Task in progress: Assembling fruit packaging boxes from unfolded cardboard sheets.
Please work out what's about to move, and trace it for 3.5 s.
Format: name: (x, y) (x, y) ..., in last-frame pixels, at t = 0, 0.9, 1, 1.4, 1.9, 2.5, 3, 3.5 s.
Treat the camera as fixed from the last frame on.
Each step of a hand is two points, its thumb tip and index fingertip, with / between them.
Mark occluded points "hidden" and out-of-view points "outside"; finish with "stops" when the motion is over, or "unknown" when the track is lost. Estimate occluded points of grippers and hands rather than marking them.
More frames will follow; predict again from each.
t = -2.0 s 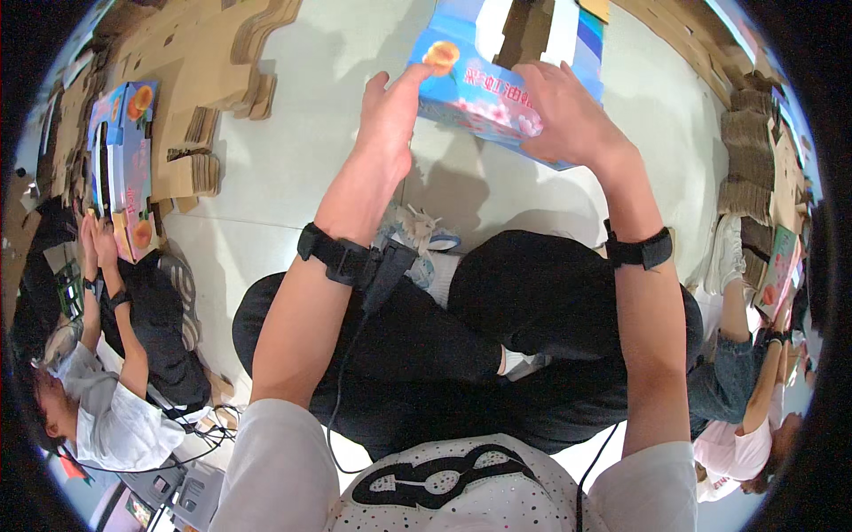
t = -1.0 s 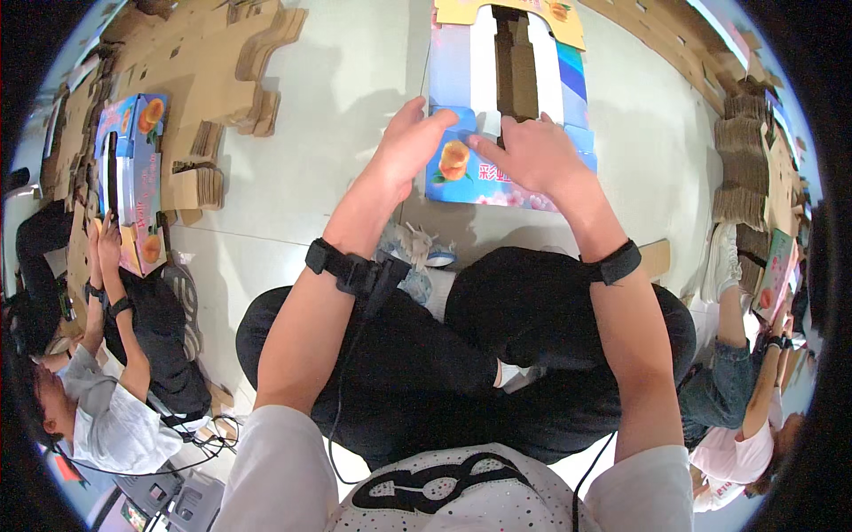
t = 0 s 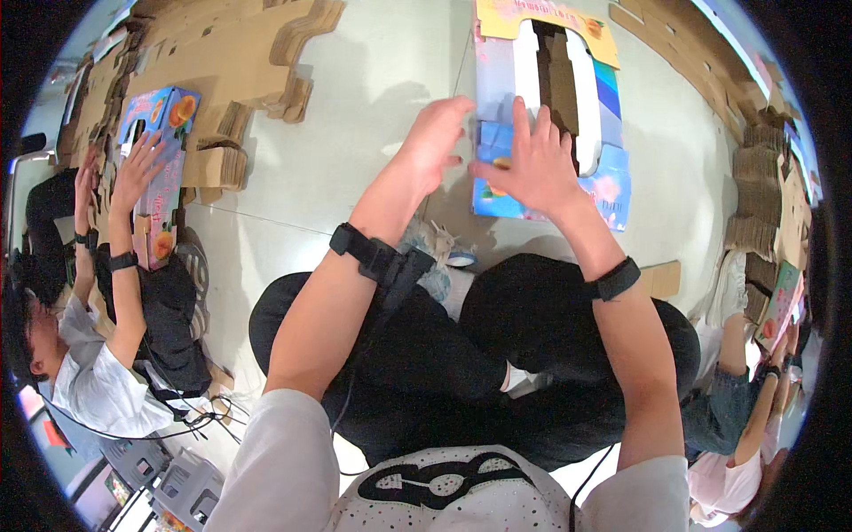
left hand: (475, 102)/(455, 108) (445, 70)/(453, 70) (446, 70)/(455, 70) (471, 89)/(478, 81) (487, 112)/(493, 102) (476, 122)/(469, 104) (479, 128)/(464, 107) (498, 119)/(466, 109)
right hand: (480, 164)/(527, 102) (419, 273)/(414, 239) (408, 281)/(401, 248) (417, 267)/(405, 238) (423, 260)/(413, 236) (489, 163)/(541, 130) (467, 179)/(522, 106) (492, 131)/(532, 92)

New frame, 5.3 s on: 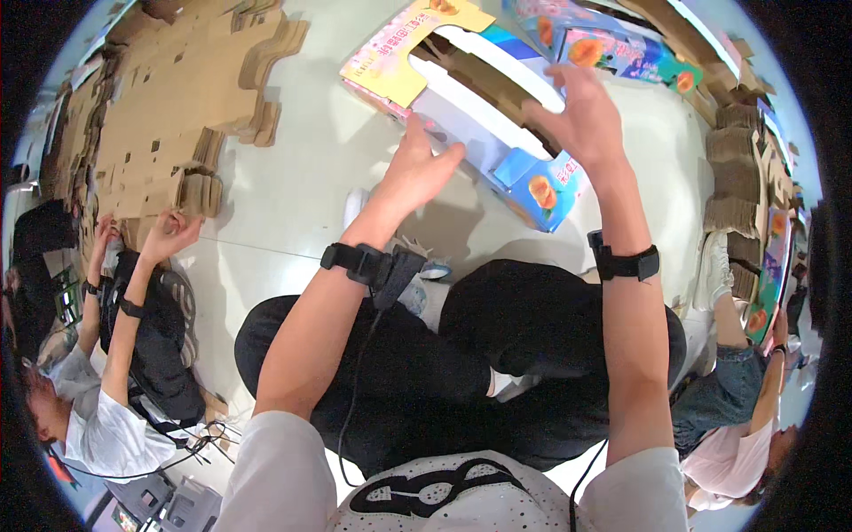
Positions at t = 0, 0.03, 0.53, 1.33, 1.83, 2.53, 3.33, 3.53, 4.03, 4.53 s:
blue and yellow peach box: (477, 104) (477, 102) (453, 96) (464, 94) (466, 94) (438, 107) (460, 192) stops
blue and yellow peach box: (602, 40) (602, 40) (602, 40) (587, 19) (614, 67) (535, 93) (524, 106) (519, 109) (494, 95) (486, 87)
left hand: (456, 144)/(429, 124) (455, 143)/(429, 124) (430, 129)/(371, 85) (433, 141)/(387, 103) (431, 134)/(383, 95) (398, 85)/(395, 91) (435, 98)/(434, 104) (425, 89)/(435, 98) (377, 69)/(384, 73) (407, 86)/(392, 104)
right hand: (516, 119)/(533, 94) (526, 122)/(545, 96) (438, 190)/(448, 160) (538, 46)/(563, 23) (572, 104)/(593, 67) (573, 196)/(571, 138) (589, 103)/(618, 93) (586, 105)/(568, 126) (565, 126)/(559, 127) (539, 141)/(561, 102)

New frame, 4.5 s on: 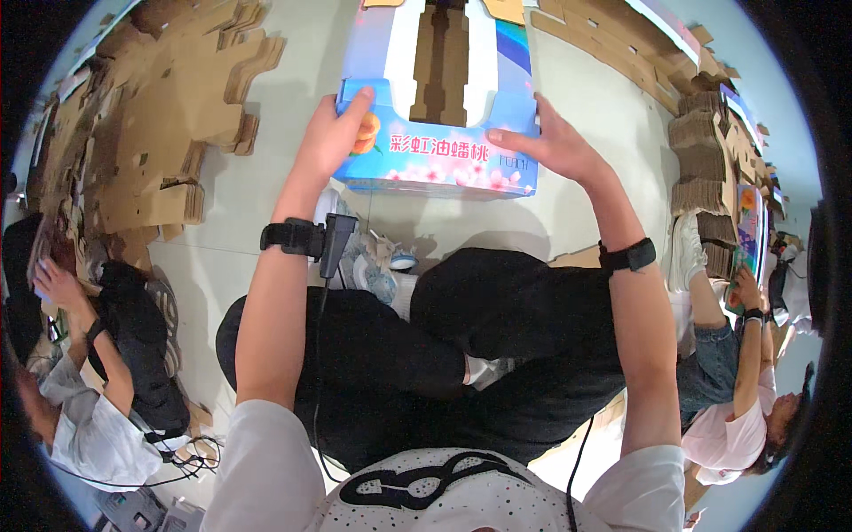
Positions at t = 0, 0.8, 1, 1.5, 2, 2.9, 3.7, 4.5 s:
blue and yellow peach box: (426, 190) (426, 190) (426, 190) (426, 190) (426, 190) (399, 155) (416, 144) (414, 170)
blue and yellow peach box: (439, 80) (447, 91) (469, 89) (438, 86) (436, 83) (469, 93) (466, 84) (453, 82)
left hand: (375, 90)/(362, 109) (368, 89)/(350, 105) (385, 86)/(368, 103) (371, 87)/(354, 104) (383, 96)/(365, 103) (380, 145)/(368, 146) (359, 165)/(341, 133) (290, 74)/(287, 83)
right hand: (496, 134)/(517, 100) (498, 511)/(502, 486) (578, 508)/(582, 469) (512, 156)/(527, 173) (496, 106)/(506, 112) (444, 184)/(488, 101) (496, 176)/(514, 96) (522, 154)/(516, 85)

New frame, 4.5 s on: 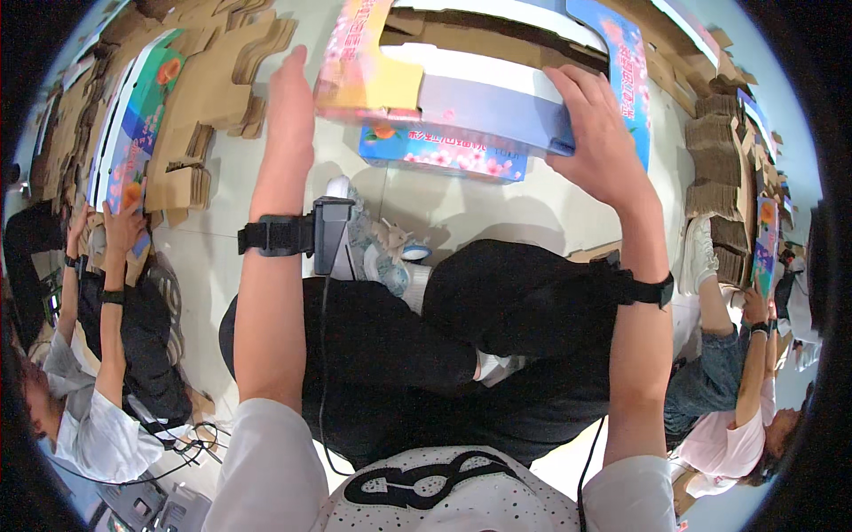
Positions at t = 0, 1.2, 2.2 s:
blue and yellow peach box: (486, 66) (466, 77) (465, 76)
left hand: (307, 50)/(303, 61) (390, 93)/(319, 68) (390, 112)/(330, 63)
right hand: (551, 147)/(549, 75) (506, 155)/(512, 81) (522, 154)/(529, 80)

